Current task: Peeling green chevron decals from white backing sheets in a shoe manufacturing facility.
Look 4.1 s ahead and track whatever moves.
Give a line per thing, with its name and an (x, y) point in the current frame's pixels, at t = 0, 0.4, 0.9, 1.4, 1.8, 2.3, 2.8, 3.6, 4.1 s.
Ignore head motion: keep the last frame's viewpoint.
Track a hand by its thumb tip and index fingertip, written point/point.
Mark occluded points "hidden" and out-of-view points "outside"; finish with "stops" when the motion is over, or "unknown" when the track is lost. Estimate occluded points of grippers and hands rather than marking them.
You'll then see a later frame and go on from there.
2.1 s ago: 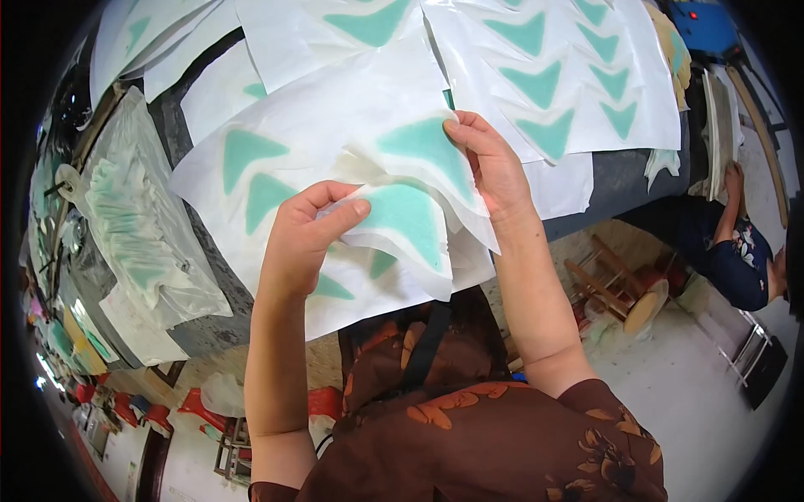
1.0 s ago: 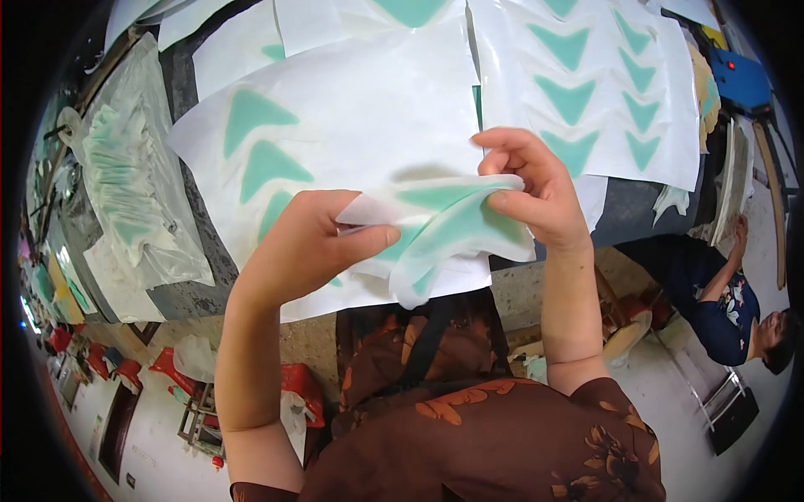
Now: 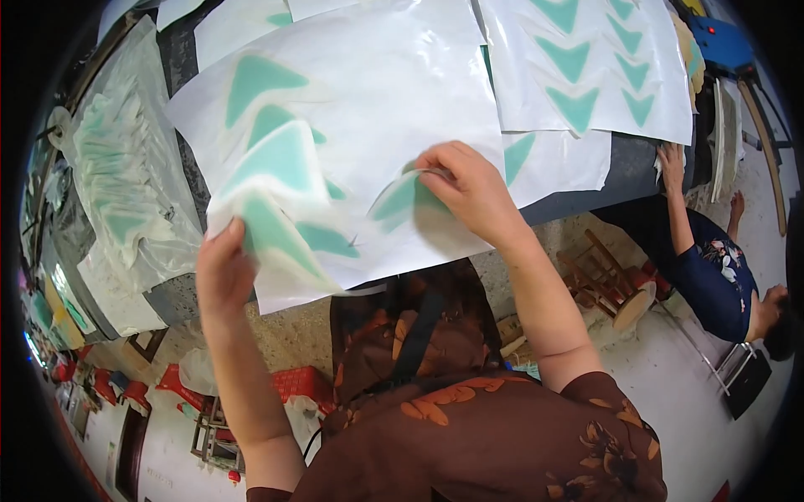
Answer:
bunch of large green chevron decals: (283, 201) (354, 137) (348, 109) (426, 146) (433, 207) (475, 301) (541, 374) (630, 348) (648, 337)
left hand: (232, 216)/(254, 191) (304, 129)/(327, 110) (310, 123)/(329, 108) (384, 156)/(377, 147) (343, 221)/(349, 200) (391, 291)/(396, 276) (475, 392)/(476, 370) (614, 356)/(612, 332) (647, 354)/(640, 328)
right hand: (431, 179)/(428, 170) (425, 182)/(422, 165) (437, 235)/(432, 233) (490, 196)/(485, 185) (486, 189)/(476, 173) (525, 327)/(525, 319) (583, 368)/(583, 355) (639, 357)/(642, 349) (679, 318)/(678, 313)

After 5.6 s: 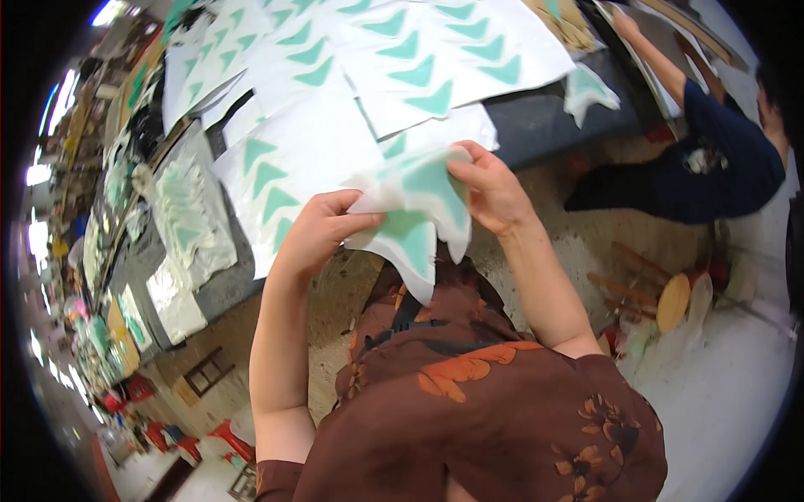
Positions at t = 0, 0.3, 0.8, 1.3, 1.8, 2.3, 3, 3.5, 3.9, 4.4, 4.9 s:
bunch of large green chevron decals: (415, 207) (411, 231) (303, 255) (212, 255) (215, 215) (241, 219) (263, 214) (236, 229) (228, 231) (223, 250) (205, 266)
left hand: (375, 221)/(377, 217) (371, 244)/(381, 229) (285, 261)/(290, 252) (203, 263)/(199, 253) (181, 242)/(182, 225) (228, 242)/(237, 234) (243, 234)/(248, 229) (238, 248)/(243, 245) (232, 244)/(242, 241) (228, 254)/(239, 238) (214, 274)/(215, 262)
right hand: (450, 167)/(442, 151) (424, 197)/(413, 172) (310, 229)/(307, 228) (215, 233)/(209, 231) (227, 179)/(227, 164) (254, 189)/(262, 183) (267, 201)/(280, 194) (277, 180)/(289, 175) (280, 175)/(282, 173) (224, 249)/(222, 236) (196, 250)/(198, 245)

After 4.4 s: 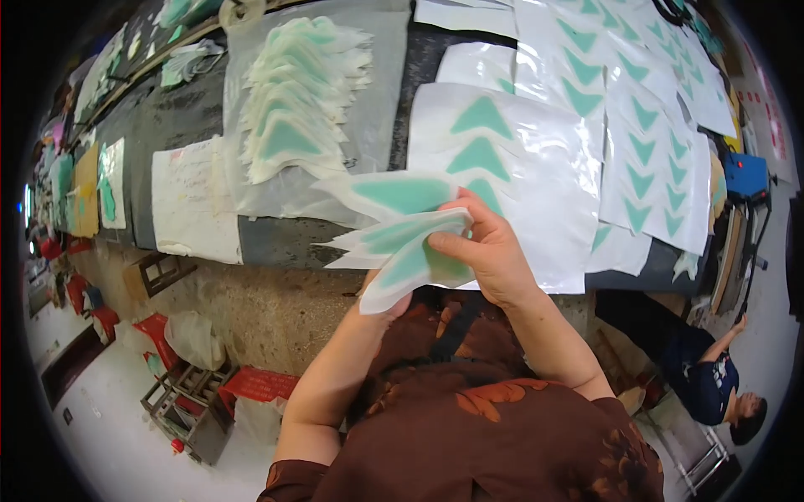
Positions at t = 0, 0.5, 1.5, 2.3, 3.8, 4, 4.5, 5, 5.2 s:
bunch of large green chevron decals: (408, 226) (318, 209) (313, 146) stops
bunch of small green chevron decals: (479, 156) (479, 156) (479, 156) (479, 156) (477, 141) (515, 136) (524, 171) (482, 161) (476, 162)
left hand: (417, 238)/(426, 213) (338, 231)/(335, 205) (447, 177)/(443, 153) (438, 134)/(427, 95) (424, 82)/(418, 95) (418, 87)/(413, 98) (427, 150)/(433, 121) (427, 132)/(426, 118) (418, 129)/(416, 118)
right hand: (436, 242)/(435, 215) (342, 189)/(341, 176) (524, 162)/(531, 149) (475, 109)/(480, 101) (475, 111)/(473, 108) (507, 109)/(504, 109) (520, 156)/(511, 152) (517, 159)/(511, 157) (514, 161)/(510, 160)

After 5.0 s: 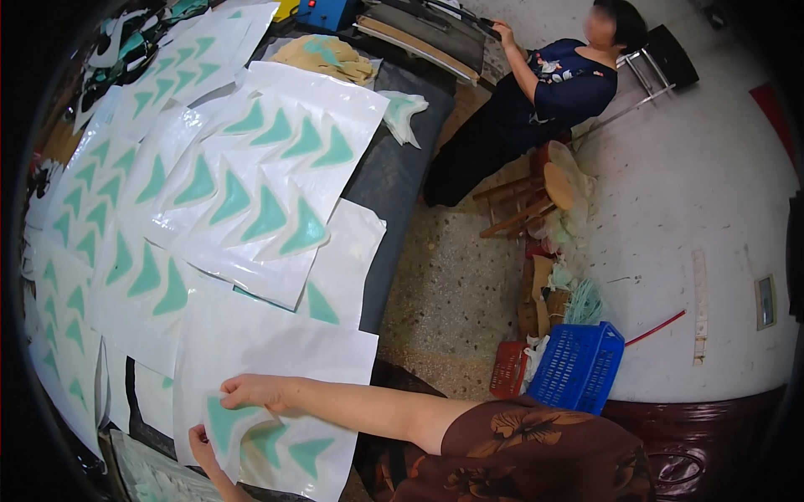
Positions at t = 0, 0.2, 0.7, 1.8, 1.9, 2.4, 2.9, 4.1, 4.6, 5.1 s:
bunch of small green chevron decals: (232, 420) (235, 420) (243, 427) (265, 453) (287, 441) (219, 412) (237, 428) (322, 459) (326, 465) (331, 473)
left hand: (217, 429)/(205, 425) (216, 429)/(207, 426) (218, 425)/(218, 427) (235, 430)/(230, 425) (236, 435)/(230, 430) (234, 432)/(238, 410) (245, 430)/(252, 423) (296, 447)/(286, 445) (293, 446)/(288, 446) (276, 484)/(277, 485)
right hand: (224, 406)/(224, 407) (227, 407)/(227, 407) (253, 395)/(249, 395) (267, 419)/(264, 415) (273, 404)/(269, 400) (214, 359)/(214, 354) (236, 321)/(231, 319) (327, 437)/(323, 435) unknown

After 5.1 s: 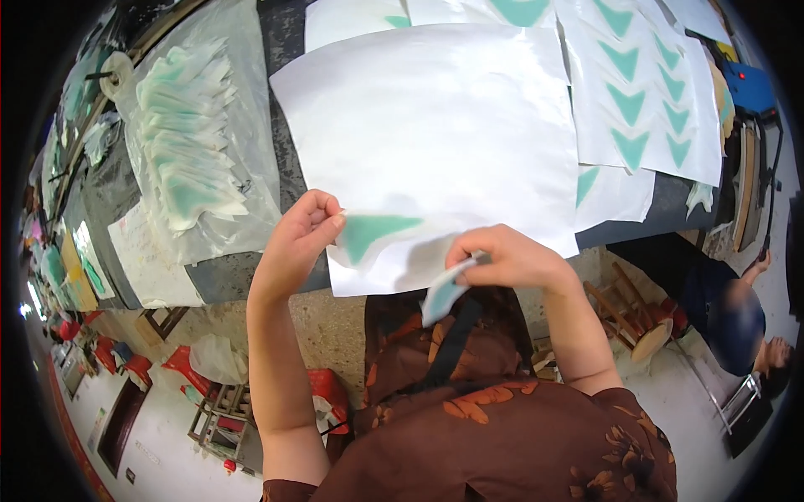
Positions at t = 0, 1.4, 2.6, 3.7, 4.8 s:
bunch of small green chevron decals: (443, 292) (223, 234) (187, 194) stops
white backing sheet: (430, 144) (430, 144) (439, 154) (638, 185) hidden
left hand: (347, 217)/(342, 219) (218, 254)/(222, 242) (286, 125)/(273, 87) (176, 110)/(201, 69) (550, 257)/(537, 248)
right hand: (465, 281)/(455, 273) (248, 241)/(245, 218) (571, 160)/(587, 154) (724, 248)/(706, 230) unknown

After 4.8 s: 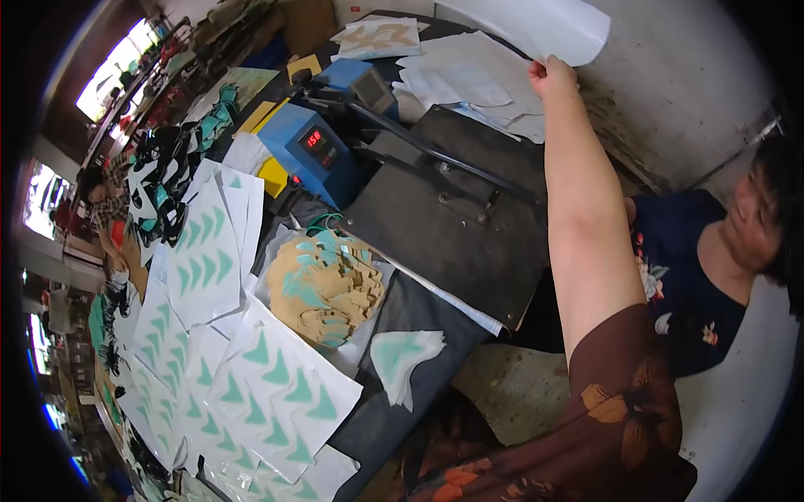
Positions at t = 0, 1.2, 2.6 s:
white backing sheet: (540, 23) (387, 125) hidden
white sheet with eight green chevrons: (205, 251) (205, 251) (129, 311)
left hand: outside outside outside/(281, 496)
right hand: (546, 56)/(546, 55) (213, 267)/(211, 247) (56, 260)/(56, 262)

